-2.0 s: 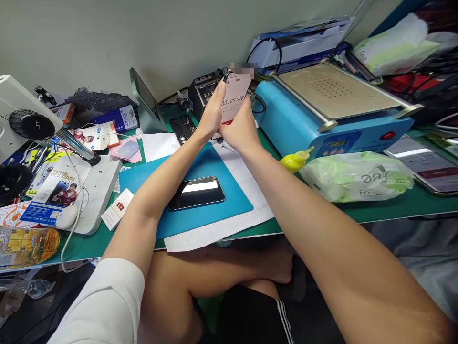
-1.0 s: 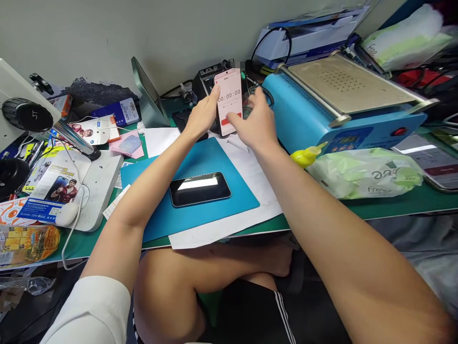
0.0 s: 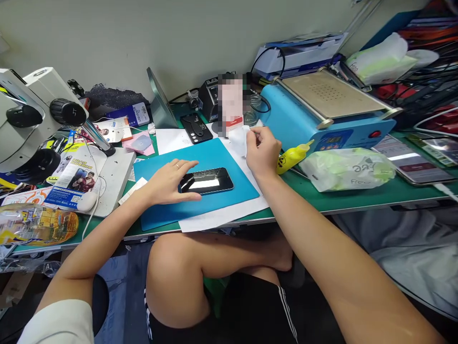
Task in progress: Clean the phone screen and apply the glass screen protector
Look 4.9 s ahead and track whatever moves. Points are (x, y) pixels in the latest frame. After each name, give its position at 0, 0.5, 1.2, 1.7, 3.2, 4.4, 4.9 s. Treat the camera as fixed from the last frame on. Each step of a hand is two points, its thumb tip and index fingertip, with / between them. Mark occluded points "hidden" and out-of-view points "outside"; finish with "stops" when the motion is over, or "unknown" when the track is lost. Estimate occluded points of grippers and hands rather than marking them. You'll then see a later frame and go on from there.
white cleaning wipe: (255, 131) (209, 177) (202, 178) (191, 185) (196, 184) (223, 184) (225, 185)
left hand: (203, 199)/(199, 164) (192, 198)/(193, 169) (189, 191)/(192, 167) (179, 177)/(189, 167) (184, 175)/(191, 166) (191, 197)/(193, 168) (190, 197)/(193, 165)
right hand: (250, 134)/(245, 134) (222, 184)/(215, 186) (189, 206)/(196, 172) (171, 220)/(181, 182) (171, 211)/(183, 176) (209, 210)/(220, 177) (209, 212)/(222, 175)

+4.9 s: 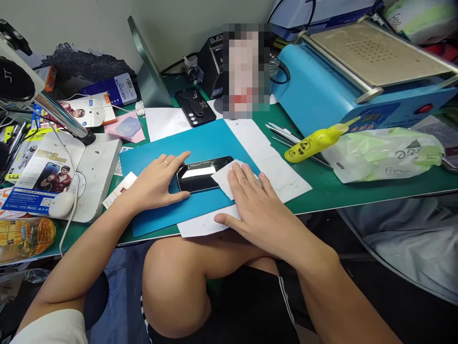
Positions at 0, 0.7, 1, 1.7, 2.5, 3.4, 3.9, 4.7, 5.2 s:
smartphone with black screen: (207, 175) (209, 175) (209, 175) (209, 175) (204, 179) (205, 178) (205, 177) (204, 182) (203, 184)
white cleaning wipe: (230, 179) (202, 170) (188, 181) (185, 176) (223, 167) (217, 170) (221, 166) (191, 185) (203, 190)
left hand: (188, 194)/(191, 154) (164, 158)/(171, 144) (168, 159)/(175, 148) (166, 161)/(175, 150) (171, 177)/(174, 166) (193, 197)/(191, 168) (187, 194)/(188, 164) (181, 203)/(180, 175) (183, 203)/(187, 171)
right hand: (211, 212)/(226, 165) (181, 215)/(195, 164) (174, 229)/(179, 176) (169, 212)/(176, 169) (214, 187)/(217, 156) (214, 189)/(213, 158) (213, 190)/(219, 154) (187, 210)/(181, 183) (210, 206)/(196, 194)

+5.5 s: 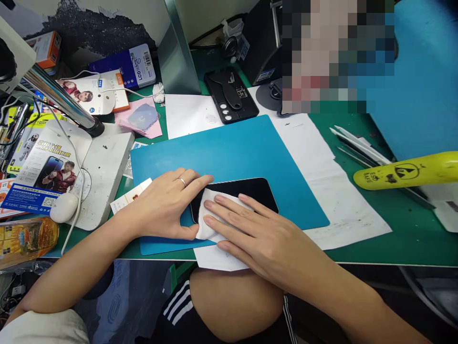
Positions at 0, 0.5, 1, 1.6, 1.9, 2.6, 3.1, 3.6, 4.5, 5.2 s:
smartphone with black screen: (233, 201) (234, 200) (233, 202) (229, 201) (230, 201) (231, 201) (231, 201) (228, 199) (217, 203) (198, 229)
white cleaning wipe: (217, 214) (206, 215) (211, 216) (253, 198) (260, 206) (219, 199) (223, 218) (263, 185) (270, 151) (270, 151)
left hand: (199, 219)/(213, 181) (198, 225)/(193, 184) (204, 240)/(193, 187) (201, 221)/(178, 201) (193, 216)/(176, 209) (181, 185)/(170, 192) (182, 184)/(172, 192) (202, 225)/(190, 189) (216, 242)/(213, 178) (213, 267)/(210, 196)
right hand: (222, 235)/(205, 218) (207, 234)/(195, 212) (214, 239)/(205, 210) (241, 228)/(243, 186) (249, 235)/(252, 191) (202, 232)/(210, 187) (245, 230)/(217, 214) (284, 184)/(258, 169) (213, 220)/(211, 175) (195, 273)/(191, 212)

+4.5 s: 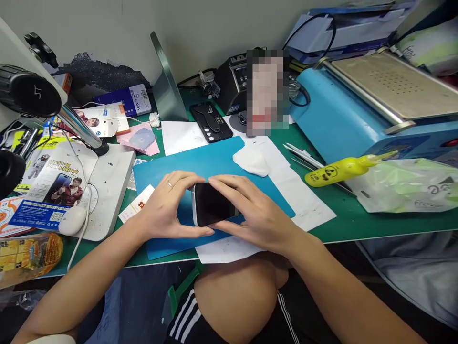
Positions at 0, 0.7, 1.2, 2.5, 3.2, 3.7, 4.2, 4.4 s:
smartphone with black screen: (213, 203) (202, 221) (201, 222) (202, 226) (200, 224) (199, 222) (191, 199) (193, 197)
glass screen protector: hidden hidden hidden hidden (207, 220) (210, 218) (221, 166) (224, 150)
left hand: (216, 233)/(209, 181) (217, 251)/(211, 189) (214, 250)/(210, 190) (216, 255)/(211, 198) (217, 254)/(210, 198) (215, 255)/(210, 193) (215, 230)/(200, 178) (213, 224)/(197, 175)
right hand: (212, 218)/(208, 178) (204, 255)/(199, 201) (207, 236)/(196, 204) (203, 243)/(199, 213) (205, 242)/(197, 203) (209, 237)/(193, 187) unknown

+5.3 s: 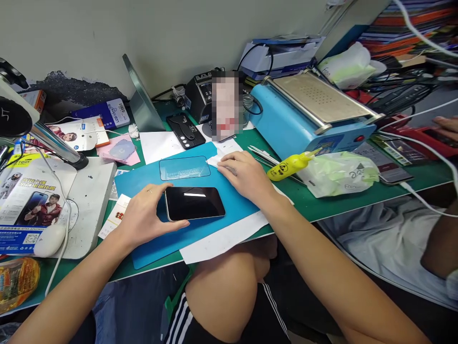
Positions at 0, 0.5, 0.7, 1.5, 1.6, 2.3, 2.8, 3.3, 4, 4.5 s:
white cleaning wipe: (217, 160) (212, 183) (210, 203) (204, 212) (211, 209) (188, 211) (186, 211) (188, 216) (180, 210) (188, 208)
left hand: (188, 221)/(175, 187) (190, 226)/(175, 199) (191, 228)/(175, 200) (197, 242)/(175, 200) (196, 241)/(175, 200) (160, 196)/(157, 206) stops
right hand: (219, 167)/(215, 168) (225, 194)/(213, 192) (219, 221)/(203, 212) (194, 266)/(190, 211) (202, 263)/(198, 209) (182, 251)/(175, 212) (179, 245)/(175, 210) (180, 247)/(175, 214) (159, 262)/(168, 209) (165, 246)/(177, 205)

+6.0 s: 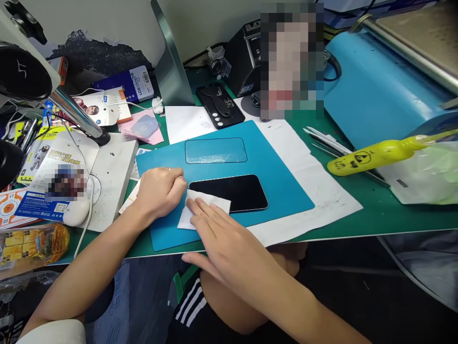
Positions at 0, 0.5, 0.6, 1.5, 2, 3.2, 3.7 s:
white cleaning wipe: (202, 209) (210, 208) (230, 211) (241, 214) (259, 208) (230, 209) (231, 204)
right hand: (179, 247)/(187, 207) (190, 245)/(200, 203) (211, 246)/(220, 206) (221, 244)/(225, 207) (234, 230)/(248, 189) (217, 237)/(213, 206) (222, 228)/(214, 204)

